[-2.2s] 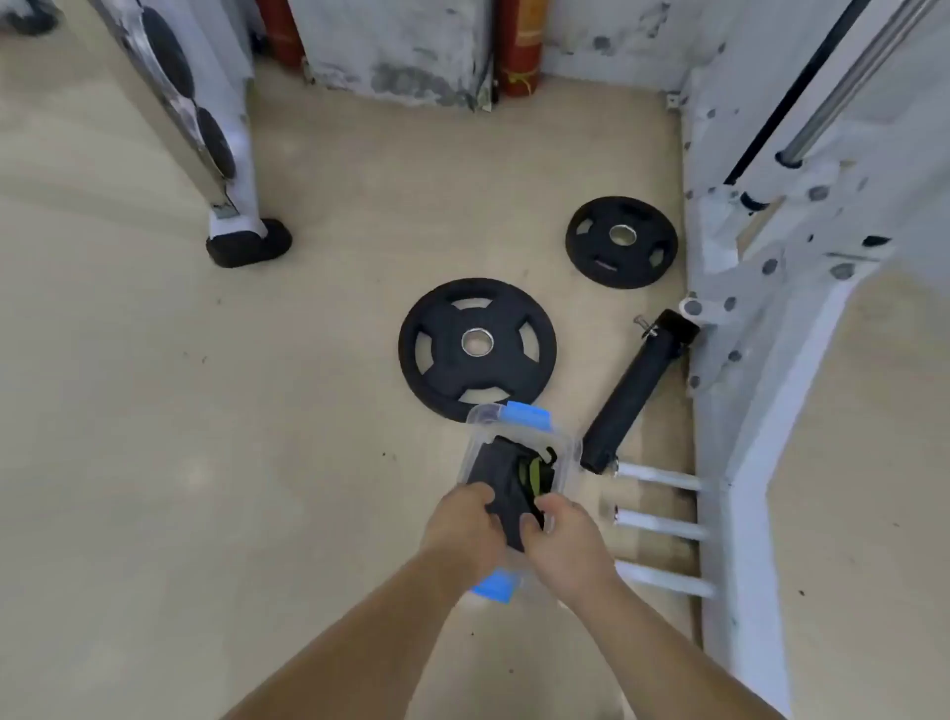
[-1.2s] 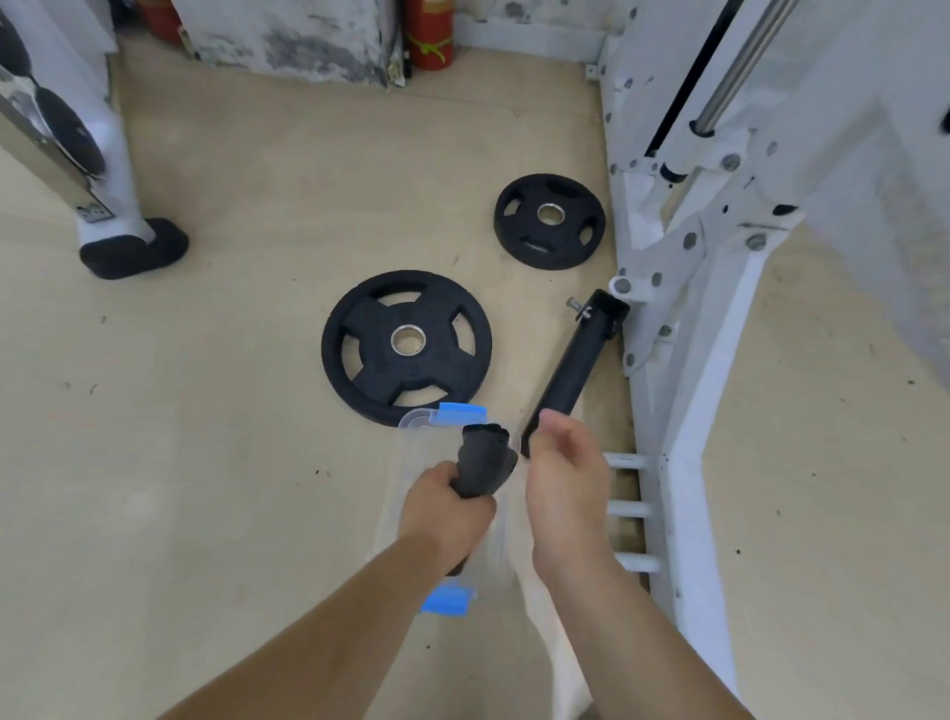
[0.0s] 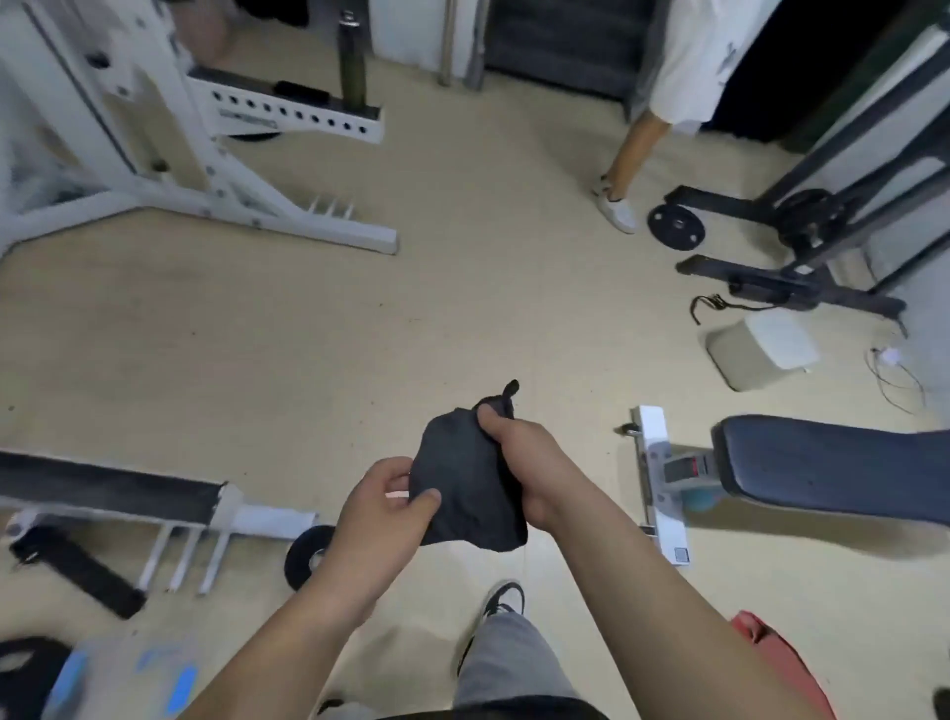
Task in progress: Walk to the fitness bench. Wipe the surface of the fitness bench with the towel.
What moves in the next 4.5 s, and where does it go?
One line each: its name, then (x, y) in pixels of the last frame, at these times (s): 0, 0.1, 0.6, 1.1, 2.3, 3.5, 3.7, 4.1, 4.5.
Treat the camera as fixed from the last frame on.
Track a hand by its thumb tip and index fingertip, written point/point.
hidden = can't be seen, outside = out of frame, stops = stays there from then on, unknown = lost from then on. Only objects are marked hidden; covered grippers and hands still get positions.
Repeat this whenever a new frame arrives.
gray and green towel: (469, 478) (577, 454) (800, 373) (909, 288) outside outside outside outside outside
left hand: (432, 489)/(428, 465) (542, 457)/(544, 434) (789, 370)/(794, 357) (913, 288)/(926, 273) outside outside outside outside outside
right hand: (480, 410)/(465, 434) (596, 395)/(572, 417) (838, 346)/(805, 354) (935, 290)/(915, 296) outside outside outside outside outside

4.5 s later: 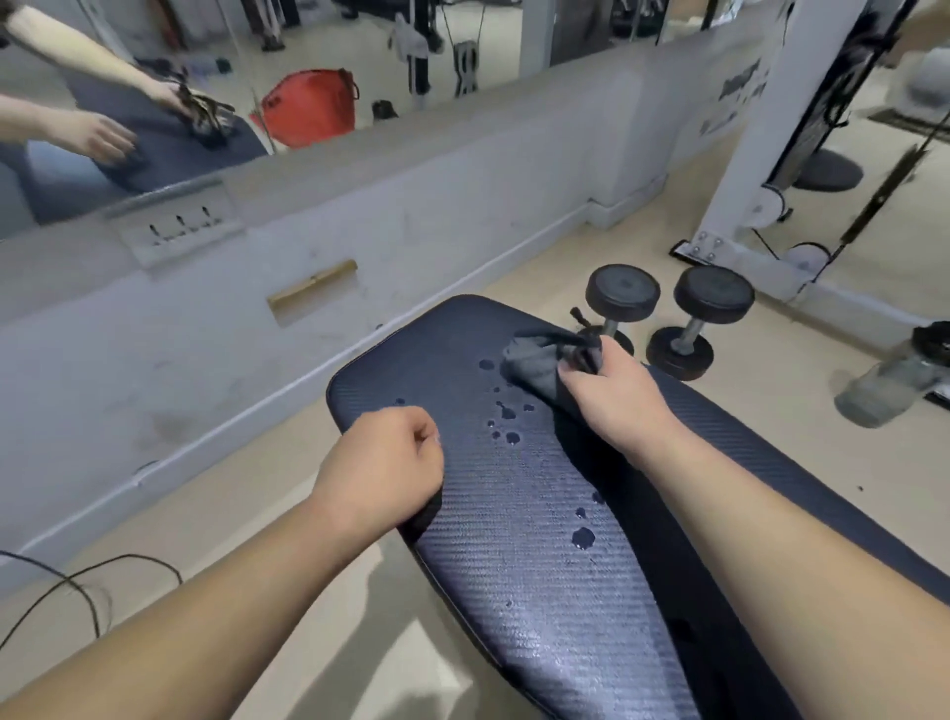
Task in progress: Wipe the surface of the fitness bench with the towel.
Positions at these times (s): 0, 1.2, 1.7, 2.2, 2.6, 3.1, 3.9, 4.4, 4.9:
gray and green towel: (549, 367) (436, 463) (365, 399) (382, 367) (451, 356) (393, 415) (461, 388) (494, 480) (562, 458)
left hand: (426, 441)/(432, 459) (389, 481)/(368, 460) (376, 479)/(361, 440) (372, 475)/(359, 435) (370, 473)/(360, 439) (348, 465)/(362, 437) (353, 470)/(352, 478) (451, 509)/(480, 434) (566, 472)/(545, 441)
right hand: (566, 360)/(571, 356) (468, 502)/(439, 439) (375, 431)/(369, 386) (397, 395)/(386, 347) (478, 381)/(468, 331) (436, 439)/(400, 384) (492, 418)/(471, 361) (491, 529)/(485, 450) (808, 487)/(794, 526)

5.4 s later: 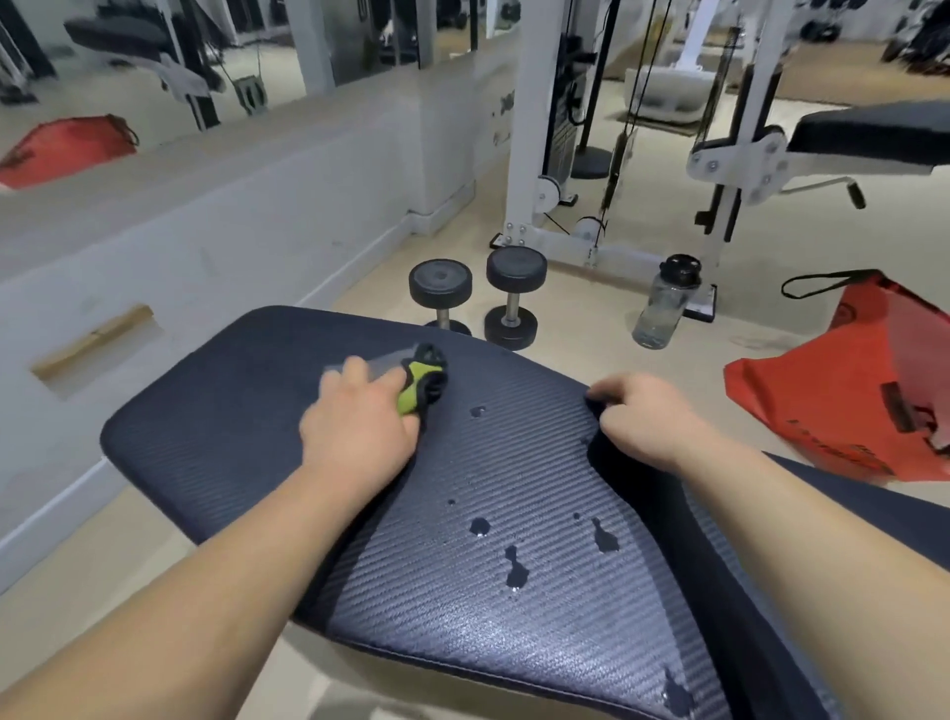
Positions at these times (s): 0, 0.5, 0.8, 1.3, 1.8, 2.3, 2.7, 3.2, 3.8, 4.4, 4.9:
gray and green towel: (404, 382) (486, 376) (519, 422) (430, 409) (418, 434) (440, 466) (442, 470) (468, 494) (433, 528) (576, 411) (585, 506)
left hand: (407, 411)/(400, 393) (467, 402)/(482, 368) (514, 454)/(525, 414) (400, 441)/(427, 393) (416, 474)/(421, 421) (449, 511)/(449, 474) (452, 512)/(452, 472) (484, 554)/(473, 519) (393, 516)/(408, 441) (439, 491)/(467, 431) (588, 568)/(589, 425)
right hand: (617, 418)/(576, 403) (643, 431)/(584, 399) (636, 417)/(597, 403) (616, 415)/(595, 412) (643, 443)/(619, 431) (634, 429)/(616, 417) (653, 440)/(614, 422) (656, 450)/(613, 432) (452, 588)/(409, 484) (572, 436)/(595, 417) (580, 541)/(581, 499)

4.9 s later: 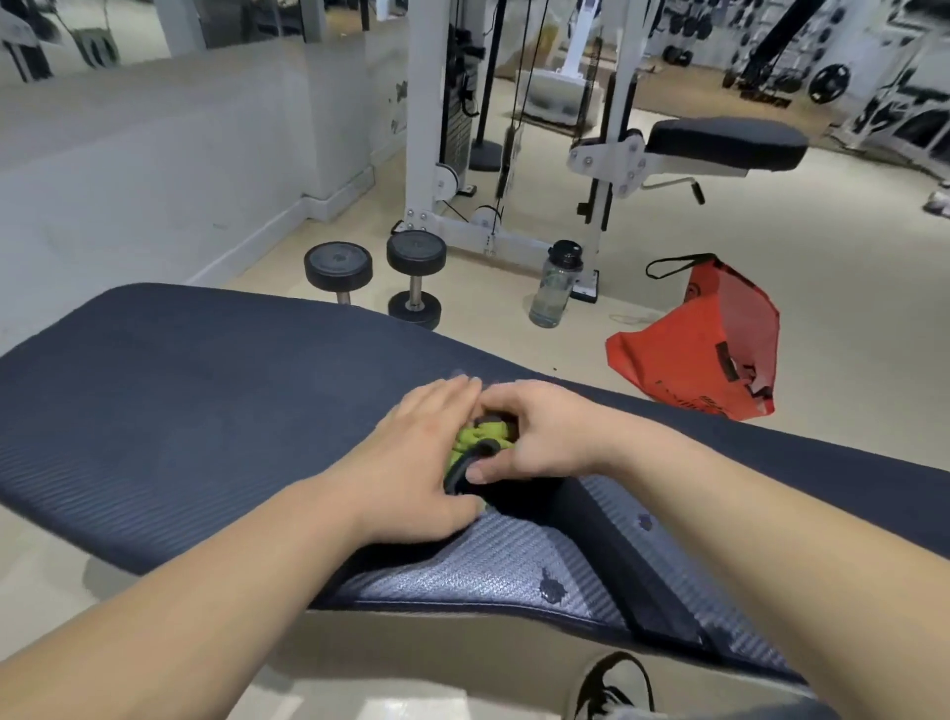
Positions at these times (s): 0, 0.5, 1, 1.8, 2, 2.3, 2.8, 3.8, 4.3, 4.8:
gray and green towel: (475, 445) (463, 399) (492, 433) (535, 490) (474, 415) (540, 437) (669, 456) (659, 489) (563, 434) (559, 519)
left hand: (479, 497)/(476, 375) (430, 422)/(453, 375) (473, 455)/(473, 403) (527, 521)/(535, 465) (479, 437)/(472, 392) (530, 447)/(547, 406) (639, 465)/(686, 442) (614, 500)/(662, 475) (539, 465)/(555, 428) (519, 561)/(545, 500)
right hand: (471, 474)/(472, 441) (648, 412)/(630, 409) (665, 423)/(630, 410) (649, 417)/(625, 404) (661, 414)/(632, 404) (709, 401)/(686, 401) (686, 399)/(681, 421) (737, 419)/(702, 402) (658, 426)/(637, 416) (613, 458)/(598, 439)

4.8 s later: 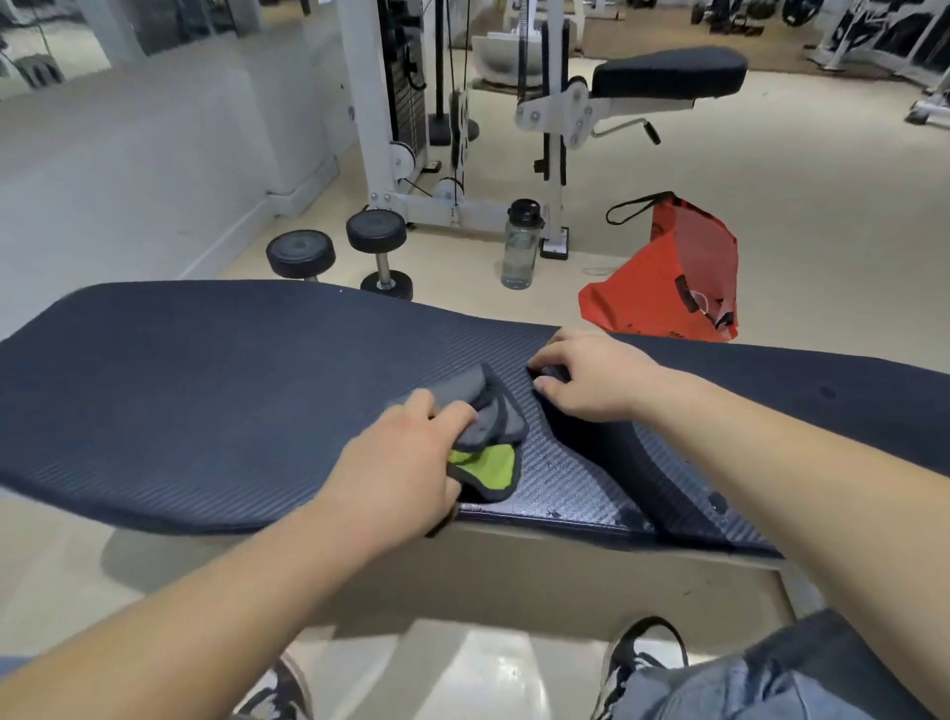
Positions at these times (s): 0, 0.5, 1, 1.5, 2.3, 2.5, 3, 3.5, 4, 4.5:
gray and green towel: (478, 434) (466, 405) (533, 407) (585, 398) (650, 362) (693, 450) (643, 486) (664, 445) (719, 472) (707, 420)
left hand: (442, 473)/(466, 420) (452, 440)/(453, 399) (527, 433)/(522, 399) (595, 439)/(605, 408) (621, 389)/(657, 348) (636, 465)/(706, 434) (592, 507)/(637, 462) (677, 478)/(660, 430) (710, 497)/(724, 456) (710, 448)/(713, 408)
right hand: (534, 379)/(526, 367) (556, 361)/(547, 349) (717, 366)/(690, 351) (707, 370)/(663, 366) (724, 339)/(692, 318) (707, 359)/(678, 345) (670, 379)/(638, 360) (802, 407)/(772, 384) (813, 409)/(782, 396) (844, 431)/(779, 420)

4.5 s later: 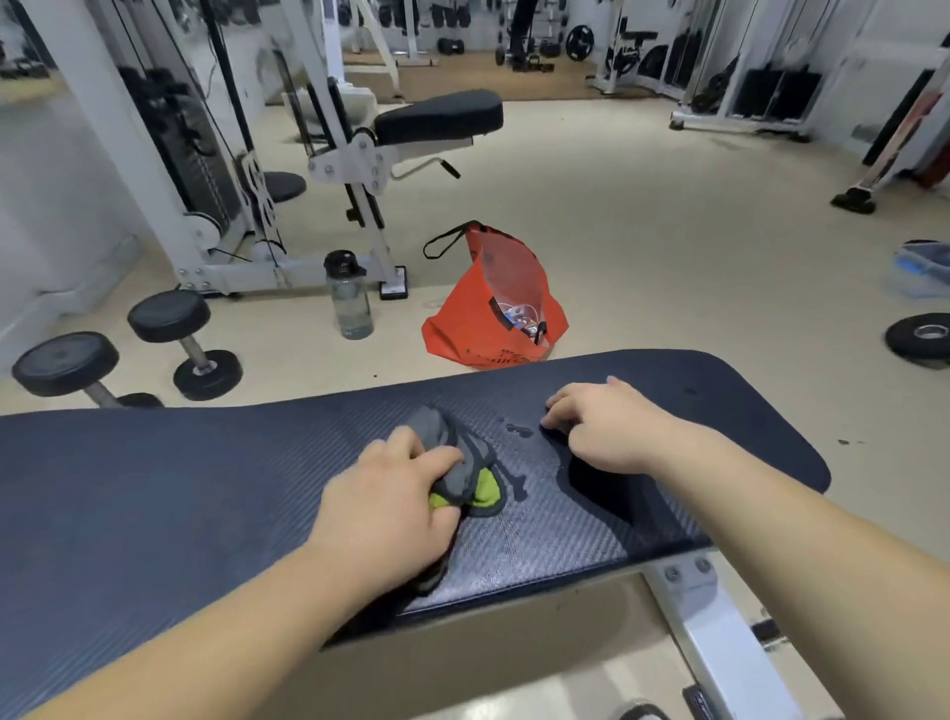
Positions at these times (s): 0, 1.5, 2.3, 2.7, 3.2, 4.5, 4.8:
gray and green towel: (454, 468) (544, 431) (589, 437) (580, 429) (596, 373) (656, 356) (766, 412)
left hand: (456, 498)/(463, 451) (546, 471)/(542, 437) (597, 478)/(593, 455) (587, 466)/(578, 452) (599, 405)/(595, 389) (657, 374)/(653, 363) (740, 424)/(760, 413)
right hand: (584, 437)/(542, 437) (650, 431)/(611, 422) (761, 436)/(712, 417) (698, 425)/(652, 411) (750, 416)/(712, 390) (804, 423)/(783, 397) (829, 384)/(810, 415)

